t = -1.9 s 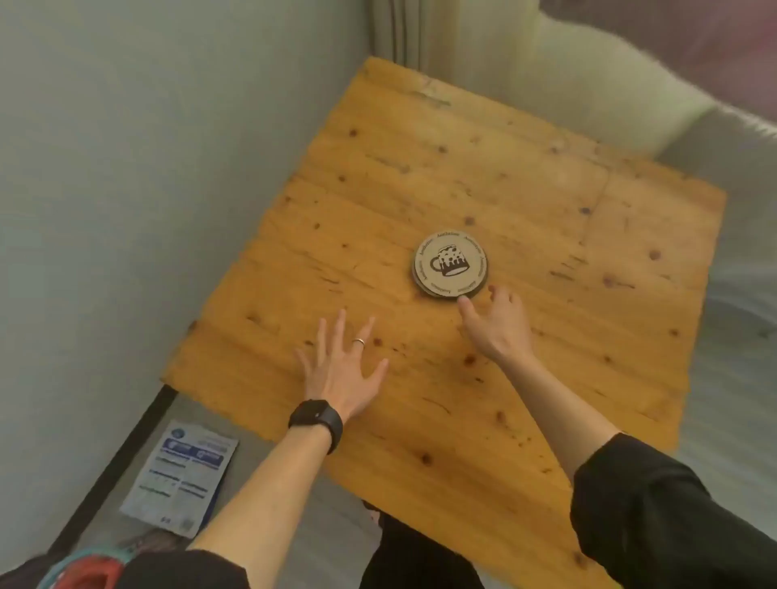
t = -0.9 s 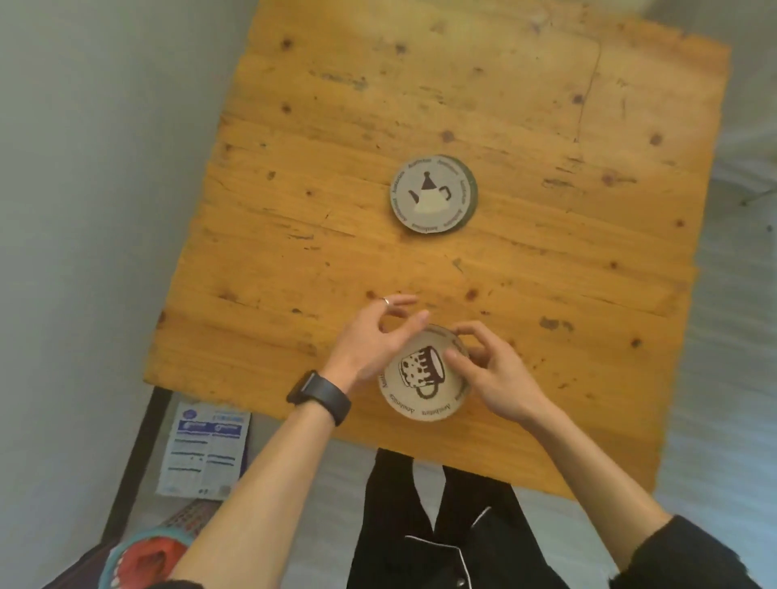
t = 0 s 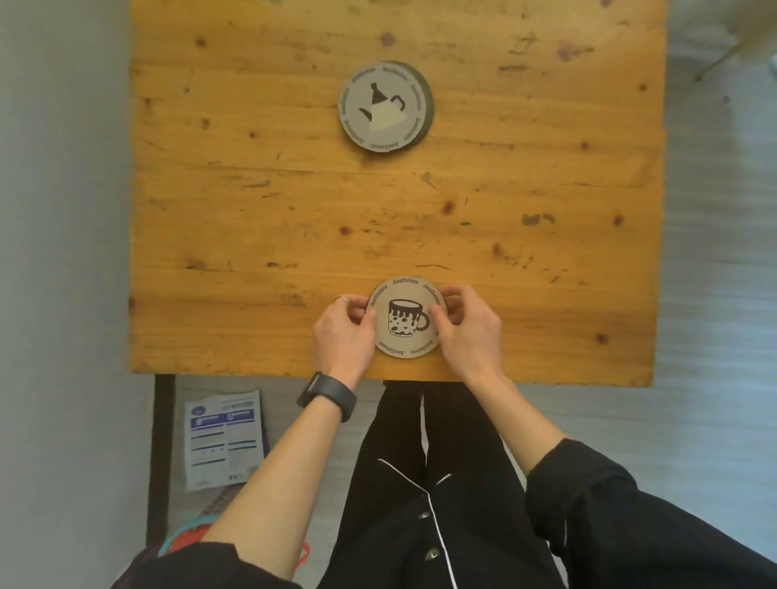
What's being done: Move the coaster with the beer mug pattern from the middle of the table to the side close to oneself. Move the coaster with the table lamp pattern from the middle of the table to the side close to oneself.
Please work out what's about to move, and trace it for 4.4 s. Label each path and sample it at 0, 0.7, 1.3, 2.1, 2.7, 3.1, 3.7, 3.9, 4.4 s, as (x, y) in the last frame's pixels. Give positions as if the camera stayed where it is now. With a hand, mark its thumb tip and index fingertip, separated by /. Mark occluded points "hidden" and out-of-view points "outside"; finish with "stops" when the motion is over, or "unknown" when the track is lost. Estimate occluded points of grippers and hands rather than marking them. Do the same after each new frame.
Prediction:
gray coaster with lamp-like teapot pattern: (382, 108) (382, 108) (380, 106) (500, 156) outside outside outside (698, 60) (622, 126)
left hand: (371, 305)/(368, 303) (368, 303)/(370, 279) (378, 214)/(346, 166) (420, 159)/(420, 207) outside outside outside/(740, 62) (659, 103)/(629, 130) (618, 157)/(612, 168)
right hand: (432, 304)/(438, 295) (424, 300)/(433, 287) (385, 116)/(429, 96) (529, 169)/(516, 166) outside outside outside (744, 11)/(727, 6) (623, 84)/(614, 88)

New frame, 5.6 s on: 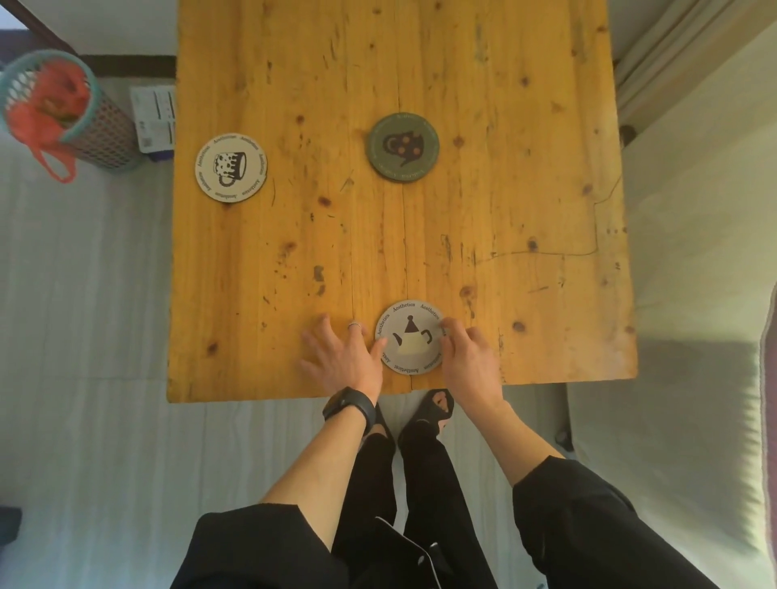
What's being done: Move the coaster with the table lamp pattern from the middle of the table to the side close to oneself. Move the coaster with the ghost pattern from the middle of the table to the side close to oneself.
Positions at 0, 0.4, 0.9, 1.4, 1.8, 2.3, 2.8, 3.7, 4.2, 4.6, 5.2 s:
green coaster with ghost-like spotted teapot pattern: (403, 147) (403, 147) (403, 147) (395, 150) (488, 212) (644, 369) (767, 351) (626, 173) (577, 134) (564, 153) (563, 154)
left hand: (385, 339)/(364, 333) (378, 323)/(364, 308) (373, 205)/(350, 166) (372, 207)/(350, 171) (433, 180)/(425, 209) (606, 336)/(626, 323) (737, 341)/(701, 321) (607, 193)/(590, 207) (587, 155)/(579, 167) (576, 173)/(570, 181) (575, 175)/(571, 183)
right hand: (447, 336)/(445, 321) (445, 319)/(445, 315) (419, 160)/(455, 153) (424, 164)/(430, 151) (481, 242)/(491, 239) (683, 390)/(683, 391) outside (651, 141)/(642, 136) (571, 107)/(555, 107) (557, 132)/(542, 132) (555, 134)/(543, 128)

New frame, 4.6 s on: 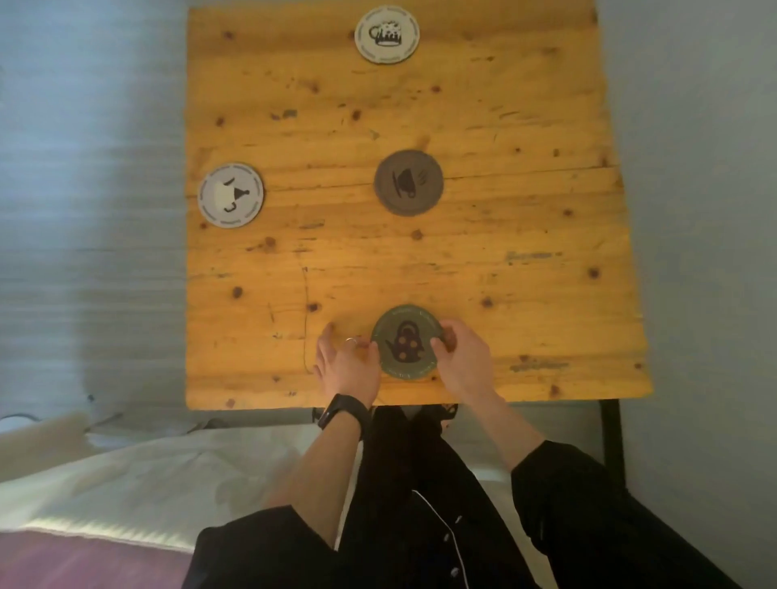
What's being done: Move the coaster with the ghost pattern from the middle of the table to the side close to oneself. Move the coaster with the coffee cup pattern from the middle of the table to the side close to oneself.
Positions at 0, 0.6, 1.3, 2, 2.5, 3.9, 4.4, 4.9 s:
brown coaster with coffee cup pattern: (408, 182) (408, 182) (408, 182) (418, 189) (608, 341) (593, 168) (543, 155) (541, 163)
left hand: (374, 341)/(373, 343) (373, 341)/(371, 344) (361, 281)/(342, 255) (378, 258)/(359, 212) (572, 301)/(570, 316) (573, 193)/(565, 205) (539, 185)/(540, 195) (533, 193)/(531, 201)
right hand: (432, 337)/(436, 326) (432, 337)/(441, 327) (435, 268)/(449, 261) (438, 203)/(454, 196) (637, 333)/(638, 317) (596, 137)/(588, 137) (532, 134)/(529, 132) (531, 143)/(533, 138)

